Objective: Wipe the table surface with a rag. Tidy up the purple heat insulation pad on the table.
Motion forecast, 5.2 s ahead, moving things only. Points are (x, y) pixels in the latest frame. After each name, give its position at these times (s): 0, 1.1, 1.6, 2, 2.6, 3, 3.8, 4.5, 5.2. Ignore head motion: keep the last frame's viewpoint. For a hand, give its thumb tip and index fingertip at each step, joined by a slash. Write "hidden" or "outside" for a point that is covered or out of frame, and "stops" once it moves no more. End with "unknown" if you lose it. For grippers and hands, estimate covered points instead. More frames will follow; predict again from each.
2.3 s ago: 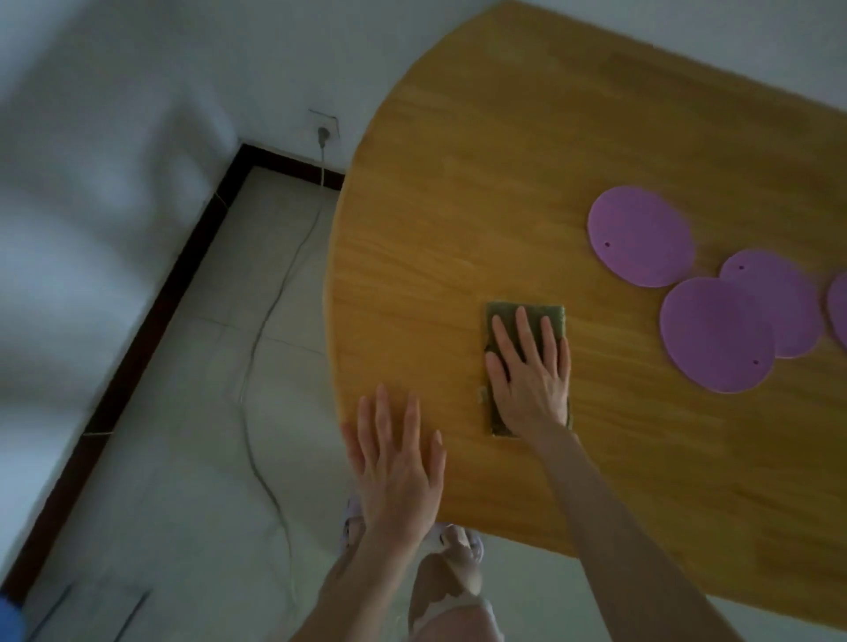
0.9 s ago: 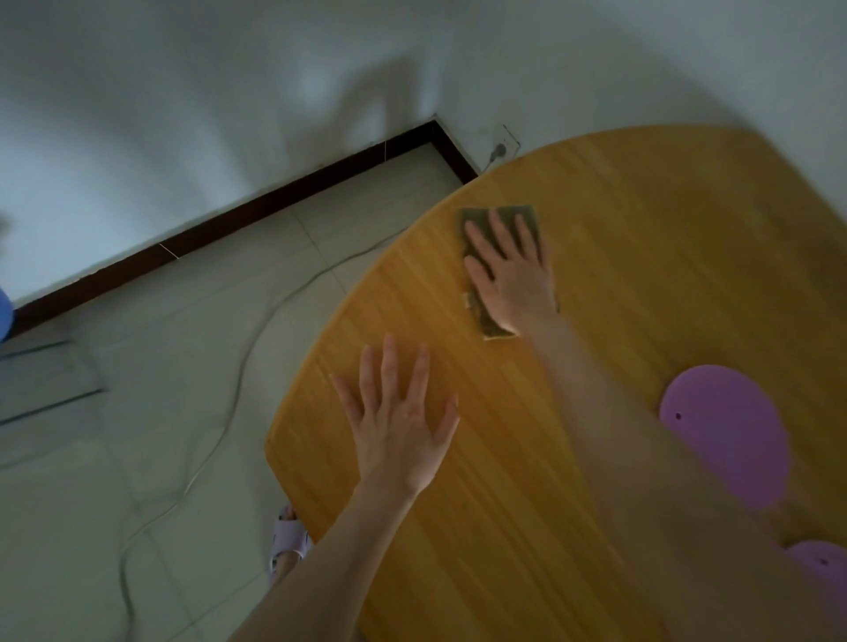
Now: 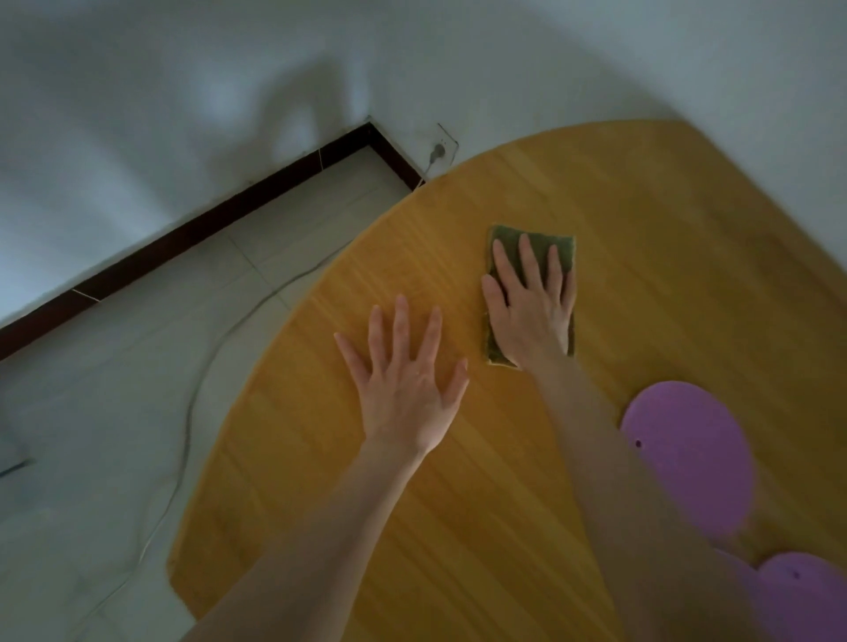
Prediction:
green rag: (531, 297) (492, 307) (447, 475) (406, 525) (348, 560) (341, 532) stops
round purple silicone pad: (690, 457) (690, 457) (690, 457) (690, 457) (690, 457) (690, 457) (690, 457) (686, 463) (539, 328)
left hand: (468, 353)/(434, 298) (395, 402)/(373, 358) (317, 469)/(311, 413) (312, 476)/(311, 415) (267, 530)/(289, 474) (345, 556)/(360, 475) (662, 578)/(615, 502) (669, 463)/(641, 388) (515, 311)/(485, 314)
right hand: (490, 275)/(501, 238) (460, 277)/(479, 245) (408, 443)/(433, 394) (368, 486)/(402, 444) (317, 520)/(361, 483) (410, 574)/(477, 547) outside/(795, 620) (729, 487)/(755, 480) (604, 347)/(608, 360)

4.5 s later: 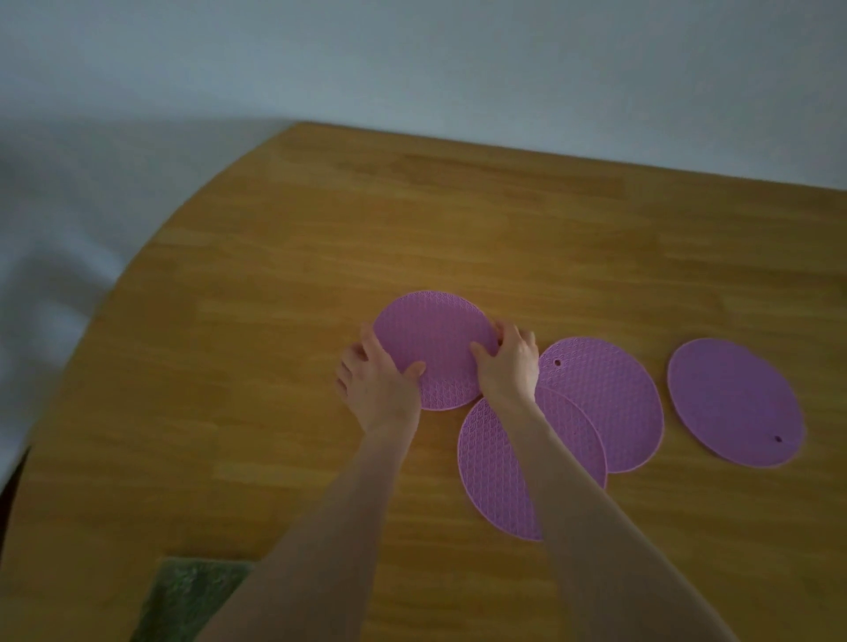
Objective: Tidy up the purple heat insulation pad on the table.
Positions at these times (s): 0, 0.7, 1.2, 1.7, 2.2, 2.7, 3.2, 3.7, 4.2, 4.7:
round purple silicone pad: (435, 349) (252, 346) (204, 353) (198, 344) stops
round purple silicone pad: (529, 463) (529, 463) (529, 463) (529, 463) (529, 463) (532, 475) (455, 622) outside outside (423, 638)
left hand: (420, 359)/(361, 325) (211, 350)/(192, 370) (151, 357)/(128, 376) (342, 406)/(303, 384) (510, 476)/(451, 466) (489, 486)/(476, 494) outside outside outside (542, 535)/(491, 506)
right hand: (473, 341)/(494, 321) (303, 321)/(314, 327) (253, 325)/(270, 330) (400, 368)/(429, 364) (582, 429)/(612, 422) (588, 446)/(600, 457) (525, 597)/(538, 612) (520, 633)/outside (532, 628)/(560, 636) (650, 502)/(672, 500)

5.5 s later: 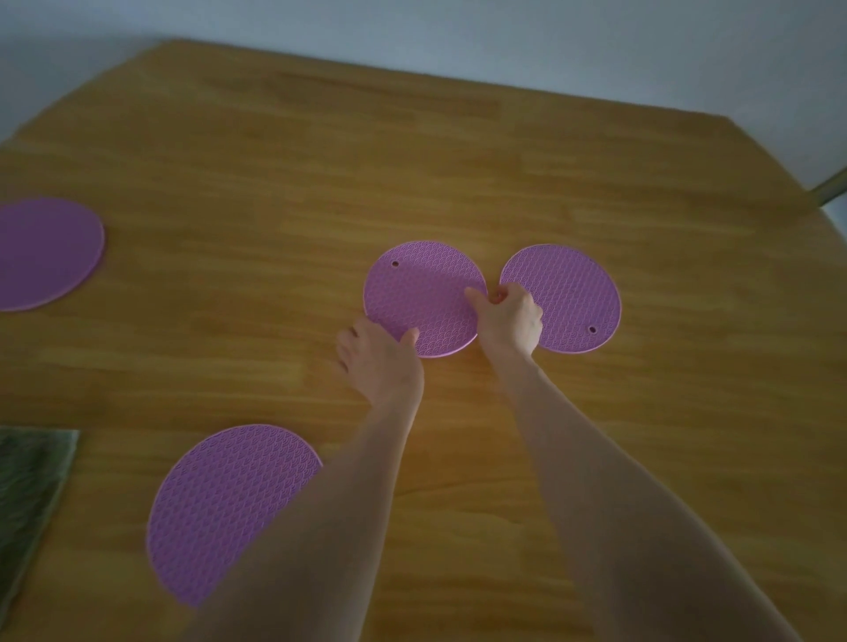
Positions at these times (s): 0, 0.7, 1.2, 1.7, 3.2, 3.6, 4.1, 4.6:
round purple silicone pad: (425, 298) (515, 401) (607, 511) (624, 538) (624, 516) stops
round purple silicone pad: (561, 298) (561, 298) (561, 298) (561, 298) (556, 297) (565, 298) (676, 322) (800, 337)
left hand: (412, 323)/(366, 324) (488, 429)/(469, 444) (576, 542)/(555, 559) (591, 566)/(567, 581) (544, 316)/(495, 311) (540, 314)/(512, 317) (642, 328)/(619, 332) (765, 339)/(745, 339)
right hand: (472, 284)/(491, 297) (569, 399)/(575, 410) (667, 508)/(672, 524) (680, 530)/(684, 546) (606, 283)/(625, 290) (614, 288)/(626, 297) (735, 323)/(739, 336) outside

